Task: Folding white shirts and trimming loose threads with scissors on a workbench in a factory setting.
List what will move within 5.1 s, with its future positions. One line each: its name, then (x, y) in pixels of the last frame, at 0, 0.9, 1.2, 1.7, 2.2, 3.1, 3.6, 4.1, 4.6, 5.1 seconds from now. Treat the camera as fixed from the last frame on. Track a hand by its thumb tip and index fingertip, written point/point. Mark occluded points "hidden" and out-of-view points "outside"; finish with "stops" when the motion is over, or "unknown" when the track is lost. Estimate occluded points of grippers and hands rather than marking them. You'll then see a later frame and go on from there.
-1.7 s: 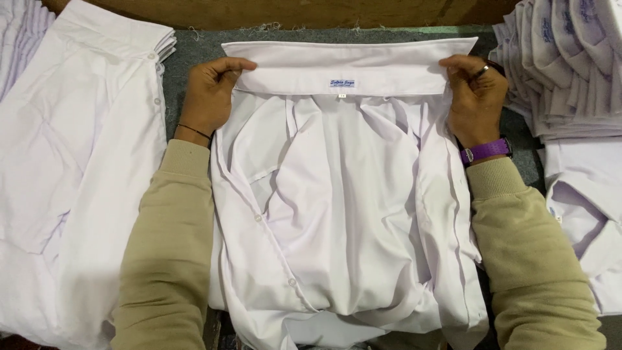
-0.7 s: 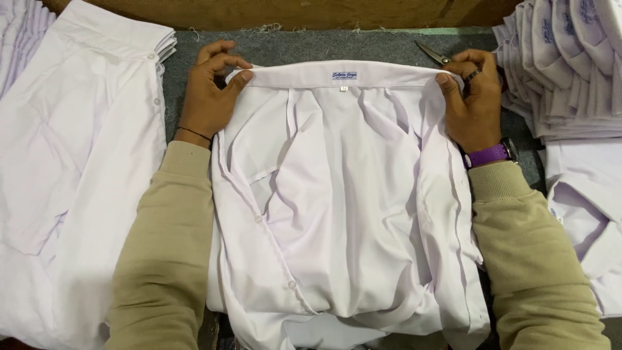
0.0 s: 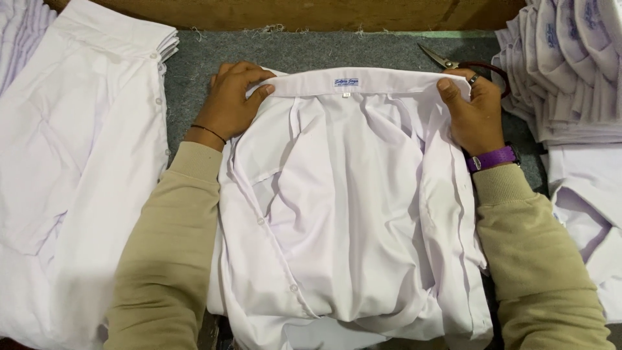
white collared shirt: (350, 199) (348, 199) (348, 198) (346, 198) (348, 196) (347, 202) (337, 206) (337, 205) (339, 201) (341, 199)
left hand: (270, 88)/(275, 78) (269, 74)/(255, 60) (268, 75)/(253, 55) (253, 70)/(247, 52) (252, 65)/(247, 54) (269, 79)/(274, 70) (287, 89)/(289, 85) (315, 88)/(315, 95) (294, 76)/(290, 81) (272, 71)/(270, 73)
right hand: (441, 81)/(439, 82) (446, 77)/(447, 74) (447, 78)/(450, 73) (449, 76)/(449, 78) (451, 74)/(452, 73) (435, 99)/(426, 87) (340, 88)/(345, 83) (353, 91)/(355, 93) (396, 83)/(404, 80) (420, 78)/(426, 75)

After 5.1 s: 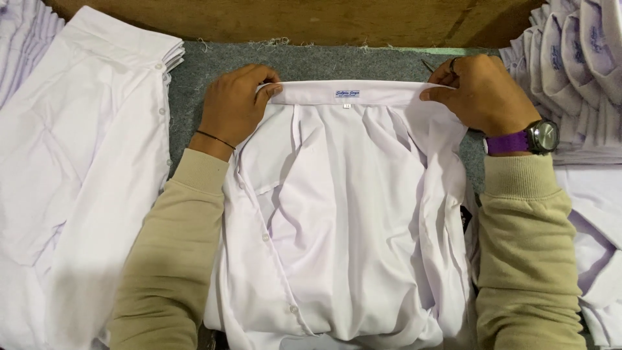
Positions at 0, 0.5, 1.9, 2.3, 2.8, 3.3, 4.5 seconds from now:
left hand: (276, 85)/(274, 86) (264, 86)/(263, 91) (259, 91)/(260, 84) (258, 92)/(261, 82) (255, 91)/(259, 79) (251, 88)/(255, 73) (264, 120)/(272, 111)
right hand: (424, 95)/(430, 92) (435, 92)/(444, 75) (430, 97)/(429, 92) (432, 93)/(433, 86) (441, 90)/(437, 77) (449, 74)/(443, 72) (416, 118)/(417, 105)

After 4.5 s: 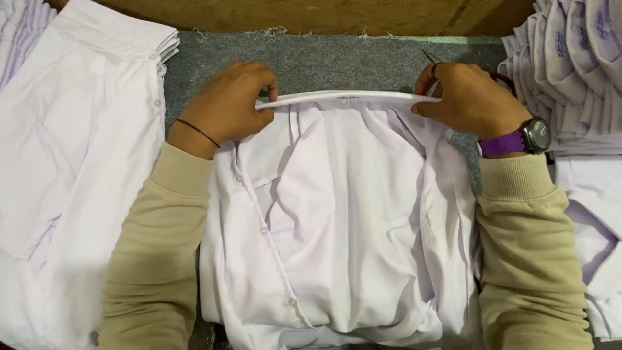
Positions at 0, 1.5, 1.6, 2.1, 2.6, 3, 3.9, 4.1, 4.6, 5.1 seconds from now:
white collared shirt: (340, 216) (342, 223) (343, 224) (343, 223) (341, 223) (340, 223) (343, 223) (344, 224) (346, 227) (343, 234)
red-handled scissors: (437, 61) (437, 61) (437, 61) (437, 61) (437, 61) (437, 61) (460, 65) (463, 44) (480, 77) (454, 89)
left hand: (262, 111)/(270, 102) (359, 176)/(361, 130) (360, 176)/(364, 132) (364, 173)/(364, 133) (363, 173)/(363, 133) (361, 173)/(364, 131) (361, 173)/(365, 131) (362, 173)/(365, 131) (363, 174)/(365, 131) (237, 164)/(271, 112)
right hand: (417, 109)/(418, 96) (424, 101)/(409, 107) (433, 86)/(419, 96) (377, 116)/(363, 86) (377, 91)/(374, 87) (447, 58)/(442, 43) (458, 74)/(472, 55) (460, 50)/(481, 33) (482, 68)/(480, 67) (448, 85)/(457, 75)

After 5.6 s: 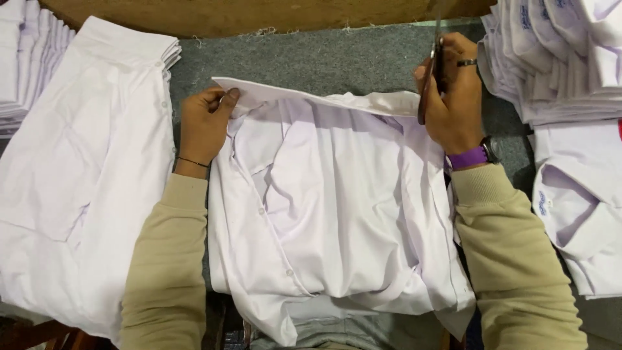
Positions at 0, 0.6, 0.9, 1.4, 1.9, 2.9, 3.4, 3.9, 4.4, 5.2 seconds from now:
white collared shirt: (335, 204) (330, 190) (327, 186) (328, 186) (326, 184) stops
red-handled scissors: (432, 73) (314, 138) (306, 125) (301, 116) (298, 111) (298, 107) (293, 104) stops
left hand: (236, 90)/(236, 103) (262, 122)/(268, 111) (274, 137)/(276, 126) (276, 145)/(276, 134) (275, 142)/(280, 134) (277, 143)/(277, 136) (275, 141)/(278, 135) (276, 144)/(279, 135) (281, 145)/(282, 139) (281, 143)/(283, 138)
right hand: (426, 67)/(437, 40) (337, 158)/(329, 130) (337, 144)/(333, 124) (340, 136)/(333, 121) (340, 134)/(335, 122) (336, 140)/(331, 120) (333, 134)/(329, 121) (332, 138)/(326, 121) stops

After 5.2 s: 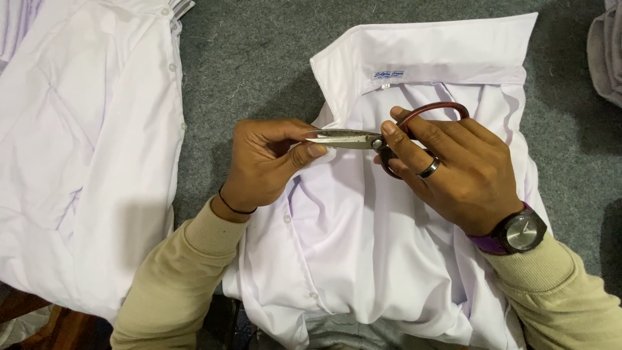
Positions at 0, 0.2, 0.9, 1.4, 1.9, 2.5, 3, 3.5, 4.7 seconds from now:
white collared shirt: (377, 204) (377, 204) (375, 194) (370, 189) (374, 194) (375, 198) (369, 202) (371, 191) outside
red-handled scissors: (389, 142) (387, 142) (584, 50) (565, 67) (591, 92) stops
left hand: (321, 147)/(325, 139) (321, 147)/(325, 139) (240, 73)/(230, 45) (245, 85)/(240, 53) (246, 87)/(247, 50) (238, 113)/(249, 36) (267, 103)/(279, 79) (271, 113)/(233, 83) outside
right hand: (384, 145)/(385, 128) (384, 146)/(384, 127) (571, 57)/(595, 19) (547, 81)/(563, 76) (501, 73)/(519, 58) (502, 81)/(517, 47) (338, 135)/(343, 127) (454, 41)/outside outside

